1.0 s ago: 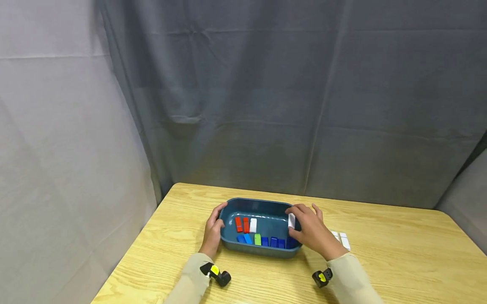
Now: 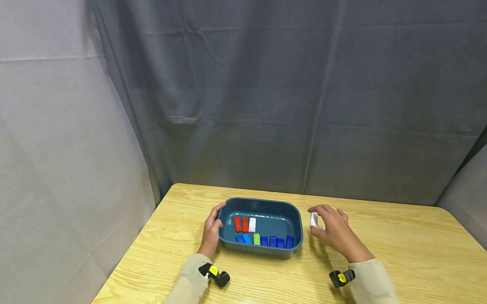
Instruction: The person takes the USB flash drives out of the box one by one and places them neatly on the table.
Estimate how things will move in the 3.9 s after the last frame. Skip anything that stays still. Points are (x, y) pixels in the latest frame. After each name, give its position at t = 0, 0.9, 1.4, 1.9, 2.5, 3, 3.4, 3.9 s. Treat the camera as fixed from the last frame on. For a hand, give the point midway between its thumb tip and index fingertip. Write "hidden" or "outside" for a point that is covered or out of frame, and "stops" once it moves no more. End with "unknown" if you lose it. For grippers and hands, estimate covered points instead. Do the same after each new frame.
white USB flash drive: (314, 220) (316, 229) stops
right hand: (316, 217) (318, 227) (319, 229) (319, 230) (319, 231) (319, 232) (319, 232) (317, 221)

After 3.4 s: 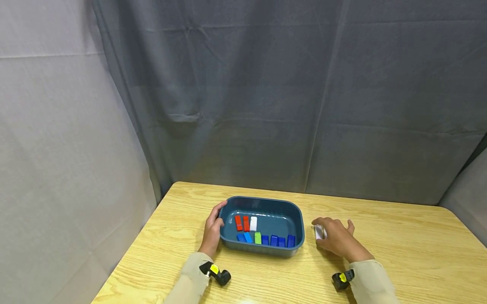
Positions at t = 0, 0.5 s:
right hand: (320, 231) (319, 220)

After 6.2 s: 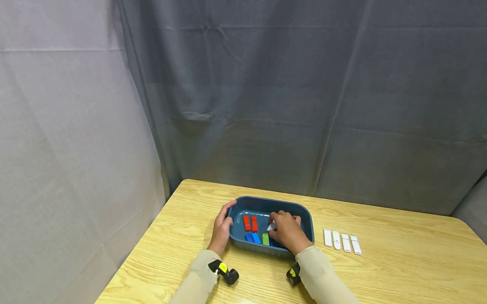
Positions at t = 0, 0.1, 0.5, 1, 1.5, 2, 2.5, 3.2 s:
white USB flash drive: (271, 226) (271, 226) (271, 225) (268, 224) (267, 221) (262, 219) (268, 213) (316, 215)
right hand: (274, 226) (274, 225) (273, 222) (270, 224) (269, 222) (264, 220) (270, 213) (317, 214)

